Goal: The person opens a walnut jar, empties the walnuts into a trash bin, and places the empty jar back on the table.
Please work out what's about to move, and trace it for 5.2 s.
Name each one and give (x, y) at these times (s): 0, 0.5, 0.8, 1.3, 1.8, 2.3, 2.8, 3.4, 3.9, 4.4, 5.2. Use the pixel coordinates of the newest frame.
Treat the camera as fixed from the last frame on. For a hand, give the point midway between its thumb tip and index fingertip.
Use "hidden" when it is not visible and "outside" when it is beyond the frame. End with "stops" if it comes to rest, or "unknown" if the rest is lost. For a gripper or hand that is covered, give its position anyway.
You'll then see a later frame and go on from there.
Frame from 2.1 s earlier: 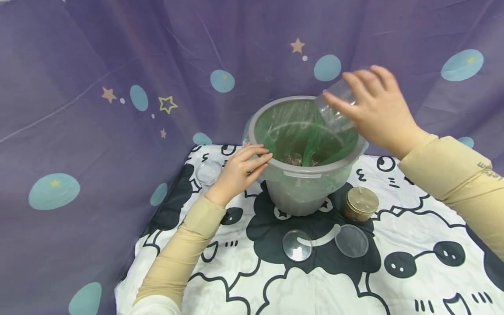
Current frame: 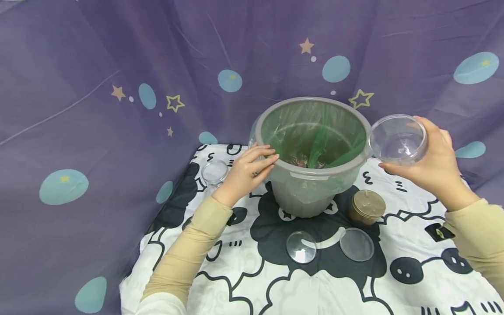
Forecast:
empty clear plastic jar: (398, 141) (415, 155) (429, 166) (430, 186) (431, 205) (433, 215) (431, 218) (436, 224) (439, 226) stops
right hand: (392, 143) (402, 156) (419, 166) (425, 184) (429, 201) (430, 210) (429, 214) (436, 220) (443, 225) (448, 227) (455, 221)

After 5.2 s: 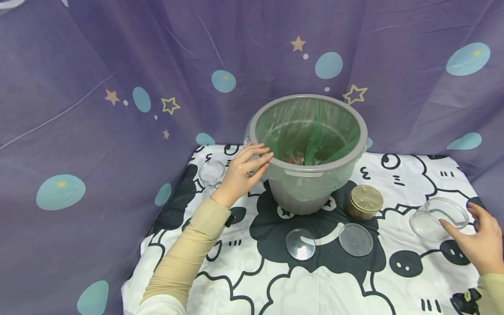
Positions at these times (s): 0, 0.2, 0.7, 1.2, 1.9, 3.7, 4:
right hand: (452, 214) (447, 211) (411, 213) (389, 212) (380, 209) (359, 204) (360, 201)

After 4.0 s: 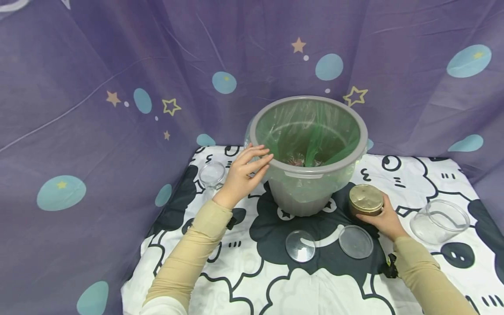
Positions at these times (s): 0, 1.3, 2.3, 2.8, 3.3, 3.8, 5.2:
clear jar of walnuts: (364, 207) (373, 203) (368, 209) (359, 217) (346, 223) (336, 230) (322, 236)
gold metal jar lid: (366, 197) (364, 198) (357, 204) (347, 212) (333, 219) (324, 226) (314, 232)
right hand: (360, 202) (363, 202) (356, 208) (346, 215) (332, 221) (322, 228) (307, 234)

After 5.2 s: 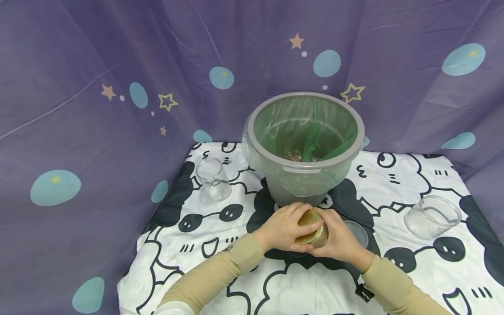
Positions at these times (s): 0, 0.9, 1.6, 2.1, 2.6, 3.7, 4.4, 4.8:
gold metal jar lid: (311, 227) (308, 224) (302, 232) (300, 233) (297, 228) stops
left hand: (314, 235) (310, 221) (304, 240) (301, 242) (300, 230) (297, 236) (298, 225) (299, 228)

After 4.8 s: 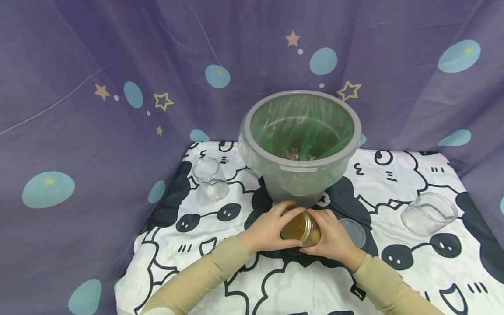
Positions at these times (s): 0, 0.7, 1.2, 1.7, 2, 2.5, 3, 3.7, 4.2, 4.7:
left hand: (297, 227) (297, 236) (297, 226) (295, 237) (296, 236) (296, 230) (294, 219) (295, 222) (293, 234) (291, 221)

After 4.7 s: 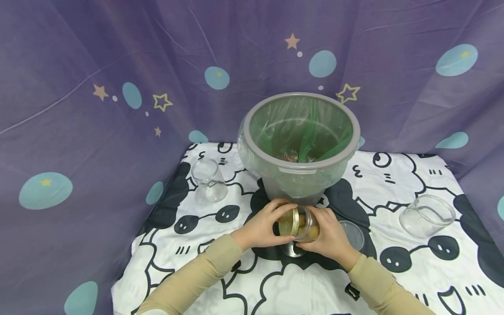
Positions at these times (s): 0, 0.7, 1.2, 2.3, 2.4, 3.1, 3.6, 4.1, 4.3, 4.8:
clear jar of walnuts: (308, 226) (313, 224) (325, 222) (332, 221) (333, 221) (335, 221) stops
gold metal jar lid: (289, 222) (266, 215) (261, 220) (253, 229) (253, 229) (255, 233) stops
left hand: (290, 222) (266, 214) (260, 218) (251, 225) (249, 226) (249, 234) (246, 231) (234, 209) (229, 201) (223, 176)
right hand: (295, 227) (306, 226) (318, 223) (324, 223) (324, 223) (327, 223) (329, 221) stops

